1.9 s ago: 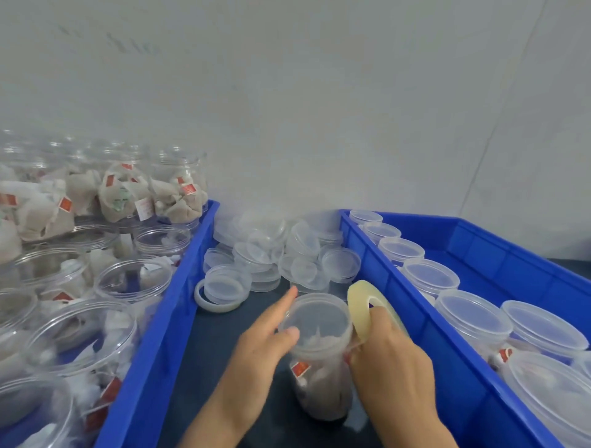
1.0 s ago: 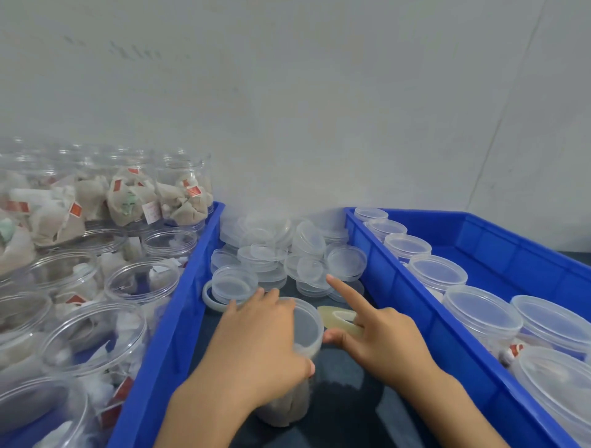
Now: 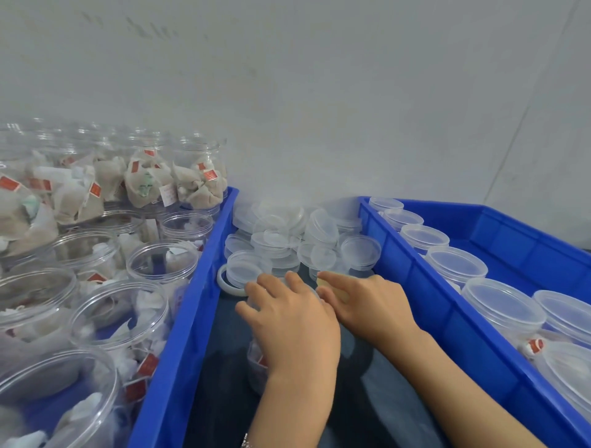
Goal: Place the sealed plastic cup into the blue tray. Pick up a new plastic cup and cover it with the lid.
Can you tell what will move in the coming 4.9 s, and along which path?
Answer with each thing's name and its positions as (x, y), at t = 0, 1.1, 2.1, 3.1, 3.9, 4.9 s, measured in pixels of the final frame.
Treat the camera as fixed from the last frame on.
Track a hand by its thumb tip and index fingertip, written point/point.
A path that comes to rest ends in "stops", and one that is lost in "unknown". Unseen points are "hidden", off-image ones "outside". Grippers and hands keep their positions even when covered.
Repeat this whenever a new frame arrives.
clear plastic cup of tea bags: (272, 351) (281, 352) (481, 169) (534, 302) hidden (514, 279)
left hand: (317, 294)/(284, 277) (329, 304)/(320, 290) (268, 337)/(280, 346) (282, 330)/(288, 341) outside unknown
right hand: (318, 282)/(313, 270) (319, 344)/(319, 333) (460, 158)/(521, 82) (500, 256)/(499, 267) (63, 259)/(10, 265) unknown

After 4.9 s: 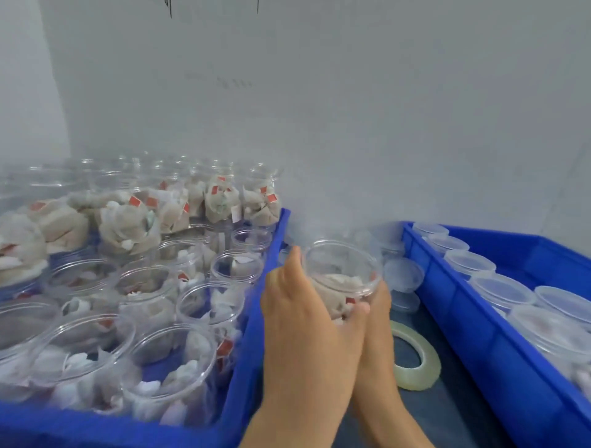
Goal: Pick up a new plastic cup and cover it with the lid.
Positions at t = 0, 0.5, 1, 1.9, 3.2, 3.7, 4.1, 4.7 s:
translucent round plastic lid: hidden hidden hidden (379, 298) (345, 302) (345, 306) (346, 306) (337, 306)

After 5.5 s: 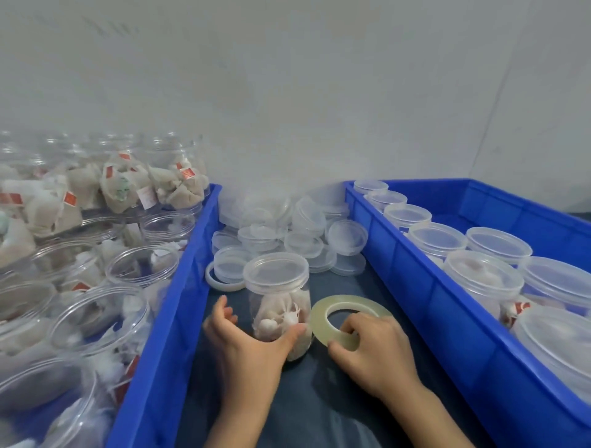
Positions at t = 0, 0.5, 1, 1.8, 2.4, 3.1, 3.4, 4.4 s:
yellowish roll of clear tape: (349, 321) (364, 319) (347, 319) (333, 326) (337, 326) (354, 291) (349, 295) (354, 303)
clear plastic cup of tea bags: (279, 307) (241, 296) (270, 299) (270, 299) (270, 299) (270, 299) (270, 299) (280, 325)
translucent round plastic lid: (276, 272) (233, 278) (268, 273) (268, 273) (268, 273) (268, 273) (268, 273) (284, 281)
left hand: (304, 332)/(229, 293) (277, 312)/(227, 312) (312, 327)/(305, 306) (309, 334)/(306, 340) (244, 308)/(246, 318) (237, 300)/(237, 308) (240, 293)/(237, 298) (314, 323)/(256, 287)
right hand: (330, 339)/(346, 341) (346, 328)/(368, 332) (341, 330)/(356, 336) (326, 339)/(342, 341) (352, 324)/(359, 339) (345, 288)/(370, 305) (341, 292)/(364, 308) (347, 303)/(369, 300)

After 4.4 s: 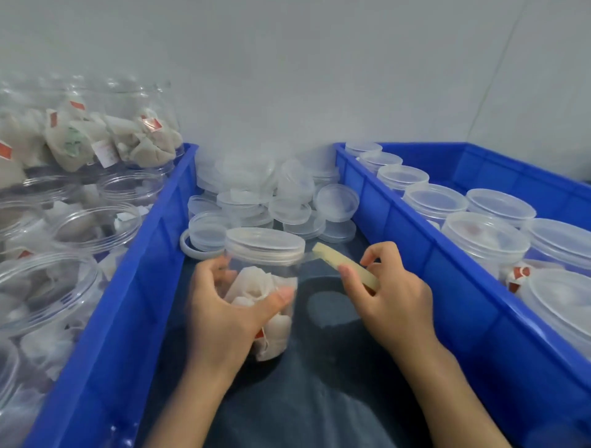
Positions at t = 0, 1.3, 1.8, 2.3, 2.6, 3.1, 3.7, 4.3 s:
yellowish roll of clear tape: (346, 267) (347, 249) (385, 249) (335, 235) (338, 244) (356, 240) (336, 250) (328, 263)
clear plastic cup of tea bags: (262, 294) (311, 312) (264, 284) (288, 306) (256, 292) (276, 297) (295, 319) (272, 316)
translucent round plastic lid: (265, 245) (327, 261) (268, 245) (290, 249) (256, 245) (280, 249) (305, 262) (278, 255)
left hand: (300, 291)/(234, 253) (331, 318)/(296, 242) (307, 294)/(227, 228) (327, 315)/(284, 243) (301, 287)/(224, 232) (320, 308)/(255, 232) (289, 271)/(299, 256) (249, 253)/(278, 253)
right hand: (338, 269)/(361, 265) (348, 270)/(364, 264) (377, 268)/(407, 249) (345, 245)/(359, 235) (334, 248)/(357, 239) (353, 243)/(370, 241) (341, 268)/(351, 256) (319, 269)/(320, 255)

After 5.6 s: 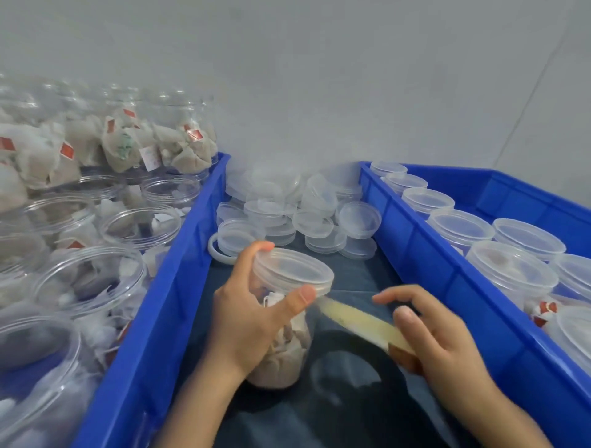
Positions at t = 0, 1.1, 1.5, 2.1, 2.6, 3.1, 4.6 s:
yellowish roll of clear tape: (365, 328) (361, 269) (368, 304) (379, 286) (373, 261) (399, 295) (370, 310)
clear plastic cup of tea bags: (284, 319) (339, 319) (325, 322) (309, 321) (281, 300) (305, 309) (434, 155)
translucent round plastic lid: (293, 271) (330, 279) (325, 284) (316, 285) (285, 265) (305, 283) (460, 105)
left hand: (314, 294)/(283, 245) (324, 315)/(301, 227) (359, 314)/(351, 237) (354, 296)/(339, 246) (322, 274)/(302, 252) (344, 316)/(324, 289) (322, 277)/(314, 264)
right hand: (388, 323)/(373, 305) (374, 259)/(375, 239) (357, 314)/(348, 273) (355, 295)/(360, 233) (326, 249)/(319, 223) (344, 227)/(341, 236) (401, 149)/(426, 98)

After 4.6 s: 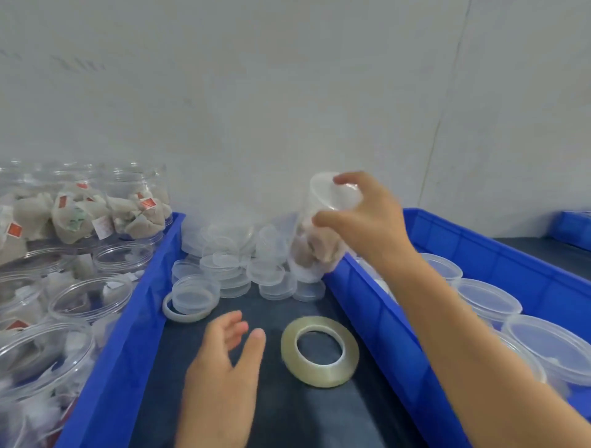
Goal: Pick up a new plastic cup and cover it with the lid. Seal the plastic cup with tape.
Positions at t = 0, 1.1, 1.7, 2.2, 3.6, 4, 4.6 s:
clear plastic cup of tea bags: (323, 226) (398, 254) stops
translucent round plastic lid: (336, 191) hidden hidden hidden (398, 247) stops
clear plastic cup of tea bags: (139, 203) (139, 203) (139, 203) (136, 206) (240, 323) (243, 326) (260, 336)
translucent round plastic lid: (300, 270) (300, 270) (300, 270) (300, 270) (300, 270) (306, 294) (245, 286)
left hand: (260, 326)/(252, 316) (284, 370)/(274, 340) (125, 292)/(124, 263) (116, 210)/(119, 216) (267, 333)/(203, 294) (267, 342)/(210, 299) (293, 356)/(220, 294)
right hand: (315, 214)/(329, 175) (370, 234)/(382, 225) (128, 331)/(127, 303) (164, 263)/(169, 246) (276, 334)/(267, 311) (294, 312)/(296, 308) (287, 292)/(280, 276)

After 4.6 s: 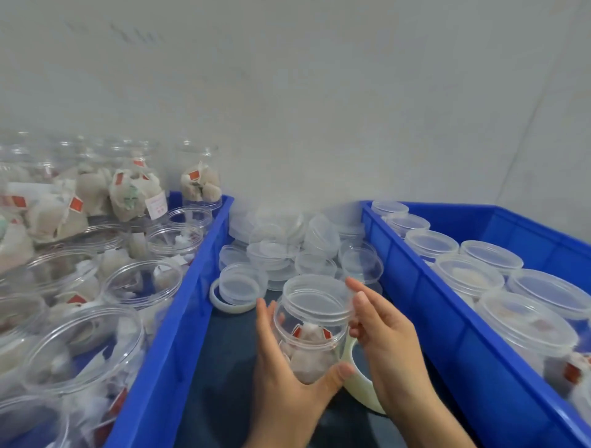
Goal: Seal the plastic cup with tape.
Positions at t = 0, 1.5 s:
translucent round plastic lid: (318, 297) (310, 313)
left hand: (364, 384)/(274, 292) (349, 368)/(277, 301)
right hand: (355, 301)/(342, 278) (303, 336)/(332, 275)

